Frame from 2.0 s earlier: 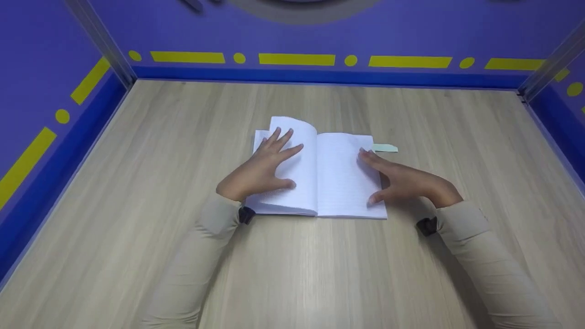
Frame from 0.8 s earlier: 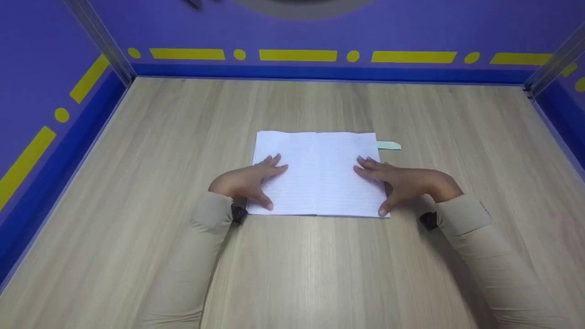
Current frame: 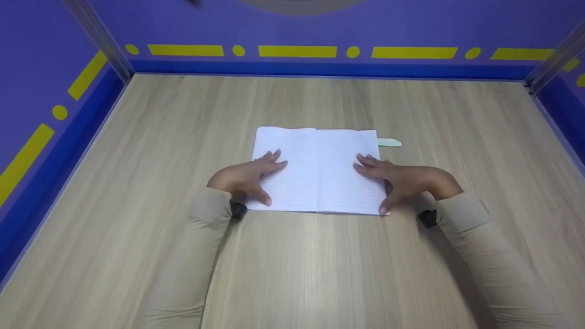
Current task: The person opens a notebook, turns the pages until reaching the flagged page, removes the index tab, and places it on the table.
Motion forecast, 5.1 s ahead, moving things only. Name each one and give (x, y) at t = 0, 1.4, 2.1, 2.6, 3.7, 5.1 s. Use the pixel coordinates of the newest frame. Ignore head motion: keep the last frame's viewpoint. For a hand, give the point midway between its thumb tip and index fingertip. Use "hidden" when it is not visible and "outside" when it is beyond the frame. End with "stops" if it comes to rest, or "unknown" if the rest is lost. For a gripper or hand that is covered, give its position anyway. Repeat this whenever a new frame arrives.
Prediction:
left hand: (281, 185) (291, 182) (347, 187) (366, 200) (362, 191) (321, 146)
right hand: (370, 192) (364, 184) (363, 184) (362, 183) (370, 173) (374, 167)

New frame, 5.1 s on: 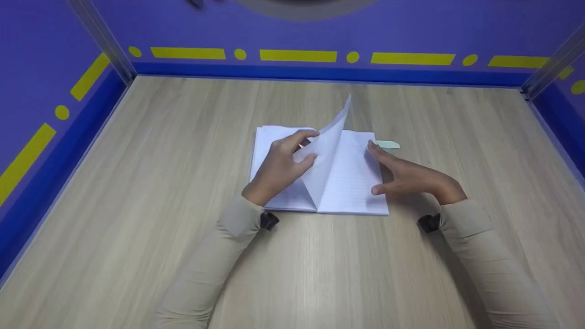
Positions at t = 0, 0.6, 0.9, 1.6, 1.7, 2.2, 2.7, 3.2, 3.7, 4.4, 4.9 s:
left hand: (320, 148) (305, 161) (294, 181) (283, 189) (283, 189) (283, 188) (283, 188) (284, 188) (294, 177) (341, 184) (364, 196)
right hand: (373, 170) (370, 177) (366, 182) unknown

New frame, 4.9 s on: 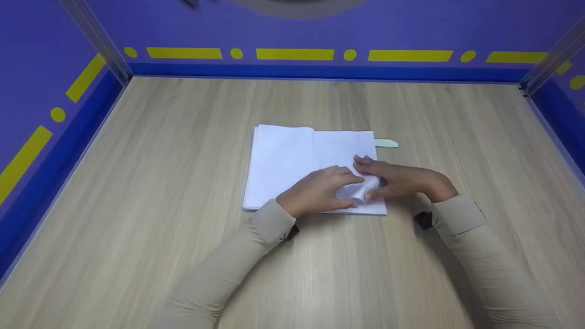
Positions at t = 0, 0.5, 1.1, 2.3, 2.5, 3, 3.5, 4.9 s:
left hand: (362, 195) (364, 201) (360, 196) (333, 152) (324, 150) (312, 150) (308, 162) (285, 189)
right hand: (362, 183) (362, 184) (363, 181) (373, 162) (373, 164) (371, 168) unknown

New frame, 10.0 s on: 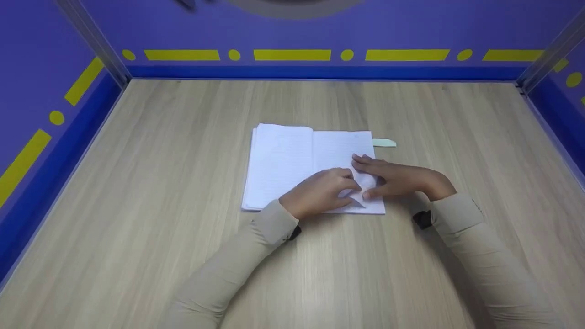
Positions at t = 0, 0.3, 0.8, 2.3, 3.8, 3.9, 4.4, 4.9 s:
left hand: (359, 199) (356, 195) (350, 184) (314, 151) (289, 188) stops
right hand: (361, 182) (361, 182) (367, 167) (370, 163) (366, 184) (366, 187) stops

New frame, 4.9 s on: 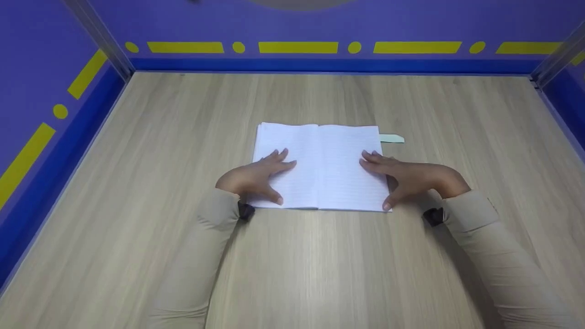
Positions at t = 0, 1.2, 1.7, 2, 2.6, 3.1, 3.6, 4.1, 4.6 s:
left hand: (292, 185) (291, 185) (293, 184) (299, 179) (332, 178) (357, 188) (367, 195) (366, 194) (360, 187)

